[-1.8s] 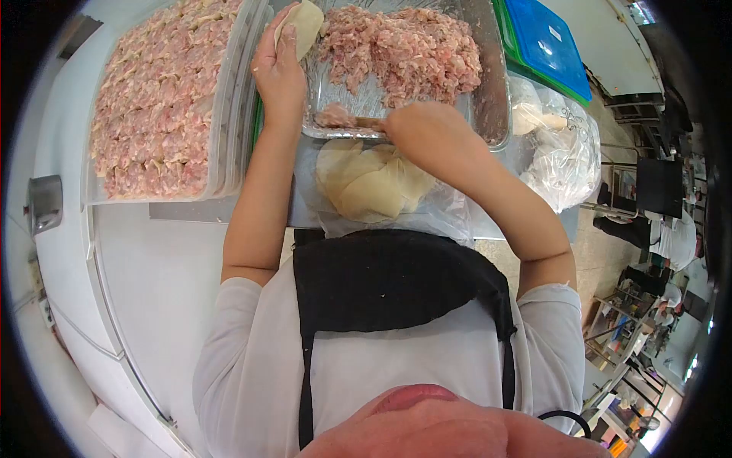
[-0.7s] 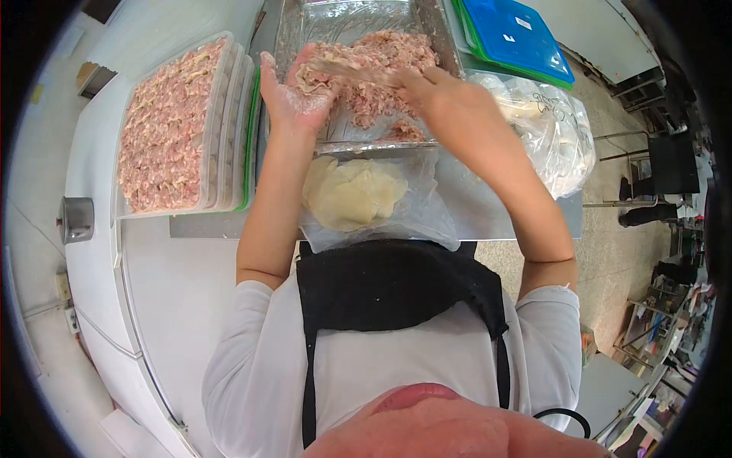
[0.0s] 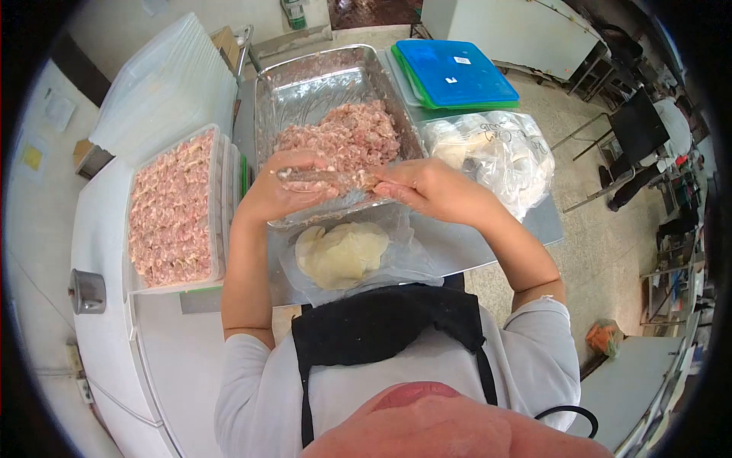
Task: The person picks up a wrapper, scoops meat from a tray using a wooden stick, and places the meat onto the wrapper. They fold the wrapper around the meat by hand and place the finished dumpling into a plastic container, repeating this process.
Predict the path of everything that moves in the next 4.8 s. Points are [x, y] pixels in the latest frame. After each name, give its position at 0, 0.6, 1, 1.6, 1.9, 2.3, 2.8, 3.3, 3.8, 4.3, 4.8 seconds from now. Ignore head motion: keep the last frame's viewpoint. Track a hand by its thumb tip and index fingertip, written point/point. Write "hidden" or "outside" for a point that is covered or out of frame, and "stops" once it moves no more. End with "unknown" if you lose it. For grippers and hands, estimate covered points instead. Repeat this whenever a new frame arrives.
flat wooden stick: [341, 177] [378, 143] [345, 151] [330, 174] [338, 162] [350, 168] [340, 158] [347, 144] [344, 144] [344, 143] [387, 153]
round dumpling wrapper: [300, 180] [317, 162] [309, 162] [296, 184] [297, 176] [306, 180] [244, 187] [115, 280] [133, 270] stops
left hand: [326, 188]/[322, 159] [338, 177]/[329, 140] [332, 171]/[325, 148] [321, 197]/[314, 170] [320, 191]/[310, 162] [329, 193]/[317, 164] [274, 192]/[254, 173] [124, 277]/[108, 265] [133, 271]/[106, 240] [128, 273]/[105, 240] [132, 271]/[116, 251]
right hand: [386, 187]/[380, 172] [413, 155]/[409, 143] [383, 160]/[378, 143] [367, 172]/[360, 159] [378, 167]/[373, 151] [395, 167]/[390, 152] [361, 157]/[355, 142] [365, 153]/[362, 143] [364, 153]/[366, 144] [364, 152]/[361, 142] [400, 149]/[401, 144]

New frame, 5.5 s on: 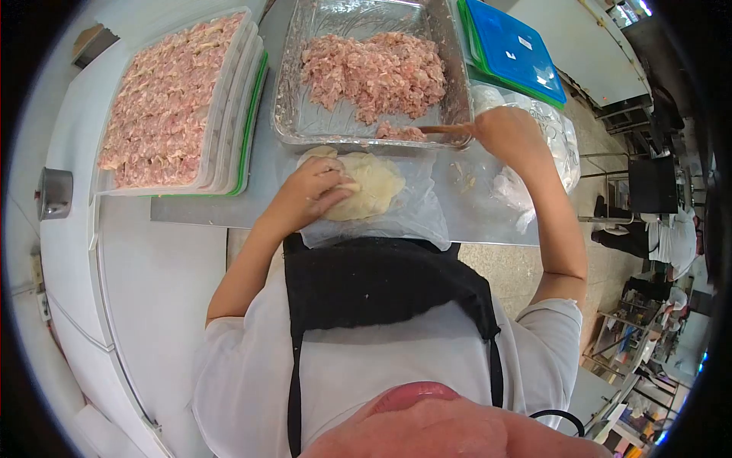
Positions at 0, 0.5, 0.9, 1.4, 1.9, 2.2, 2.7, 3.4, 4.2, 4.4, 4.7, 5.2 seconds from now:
flat wooden stick: [444, 129] [369, 134] [343, 111] [367, 102] [408, 111] [379, 106] [370, 113] [385, 64] [379, 70] [363, 66] [402, 68] [403, 81]
round dumpling wrapper: [341, 180] [294, 166] [321, 169] [337, 160] [327, 103] [239, 74] [305, 77] [324, 55] [330, 53] [326, 51] [324, 42] [351, 77]
left hand: [344, 194]/[345, 180] [277, 157]/[283, 146] [312, 166]/[315, 160] [339, 138]/[338, 136] [286, 90]/[305, 80] [218, 62]/[257, 46] [296, 56]/[299, 51] [277, 31]/[324, 22] [280, 30]/[333, 26] [277, 28]/[319, 28] [332, 41]/[334, 14] [368, 103]/[367, 76]
right hand: [476, 131]/[482, 134] [395, 140]/[398, 142] [363, 107]/[370, 110] [381, 111]/[378, 115] [401, 136]/[402, 134] [395, 108]/[408, 112] [386, 111]/[382, 116] [413, 80]/[413, 62] [411, 86]/[401, 68] [403, 85]/[396, 66] [428, 66]/[421, 66] [427, 103]/[421, 89]

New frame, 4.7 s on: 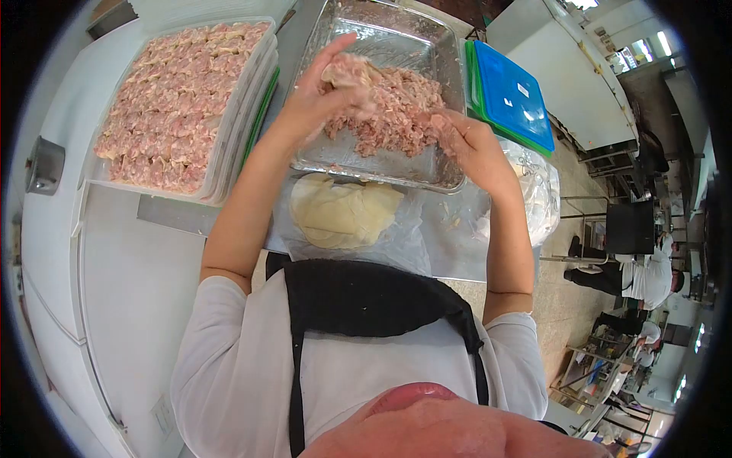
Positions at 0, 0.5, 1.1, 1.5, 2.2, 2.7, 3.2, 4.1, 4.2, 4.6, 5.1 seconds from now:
flat wooden stick: [414, 113] [412, 125] [428, 118] [405, 119] [398, 120] [399, 129] [396, 127] [427, 118] [416, 126] [424, 133] [396, 169]
round dumpling wrapper: [347, 76] [362, 111] [360, 103] [354, 101] [168, 95] [99, 161] [101, 152] [108, 148] hidden hidden hidden
round dumpling wrapper: hidden hidden hidden hidden hidden hidden hidden hidden hidden [377, 210] [371, 196]
left hand: [357, 78]/[360, 48] [375, 140]/[377, 112] [384, 123]/[389, 85] [373, 126]/[371, 94] [180, 117]/[171, 77] [101, 159]/[83, 129] [95, 159]/[93, 136] [104, 153]/[103, 123] [133, 149]/[134, 118] [386, 221]/[394, 211] [361, 180]/[364, 174]
right hand: [439, 116]/[431, 112] [431, 150]/[426, 134] [459, 149]/[455, 131] [440, 143]/[438, 123] [421, 129]/[419, 121] [417, 134]/[416, 125] [416, 135]/[418, 126] [451, 126]/[454, 125] [434, 136]/[440, 134] [421, 141]/[433, 141] [409, 168]/[420, 170]

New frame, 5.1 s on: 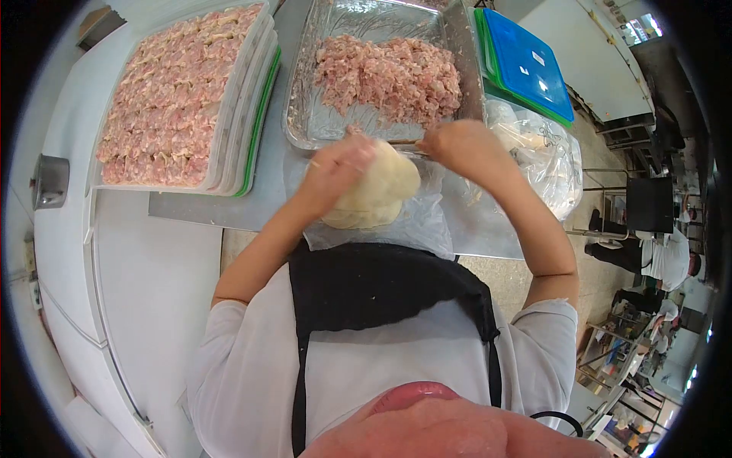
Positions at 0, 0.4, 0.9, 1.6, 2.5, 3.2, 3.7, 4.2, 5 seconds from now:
flat wooden stick: [412, 143] [409, 131] [355, 137] [434, 79] [417, 82] [449, 109] [418, 95] [429, 82] [407, 106]
round dumpling wrapper: [387, 173] [369, 167] [371, 198] [391, 77] [344, 69] [363, 76] [360, 79] [298, 75] [99, 167]
left hand: [375, 156]/[378, 150] [359, 164]/[366, 156] [371, 189]/[382, 180] [351, 43]/[389, 40] [368, 68]/[358, 19] [382, 102]/[379, 60] [383, 102]/[374, 76] [326, 113]/[323, 64] [96, 166]/[77, 134]
right hand: [426, 141]/[437, 142] [432, 123]/[451, 125] [369, 137]/[381, 136] [446, 96]/[430, 99] [455, 103]/[446, 90] [478, 118]/[475, 109] [459, 117]/[454, 99] [452, 101]/[448, 87] [428, 114]/[429, 102]

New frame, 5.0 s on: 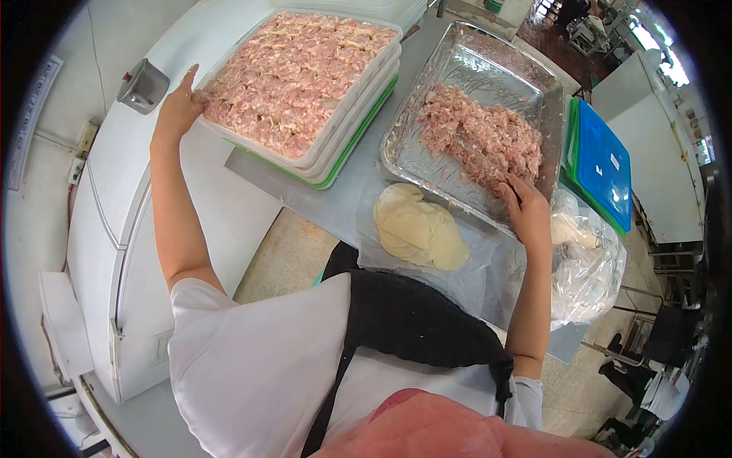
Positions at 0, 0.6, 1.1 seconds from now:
flat wooden stick: [489, 169] [499, 173] [517, 210]
left hand: [200, 98]/[194, 62] [190, 100]/[204, 65] [455, 146]/[466, 112]
right hand: [505, 183]/[509, 173] [513, 184]/[517, 174] [585, 190]/[592, 176]

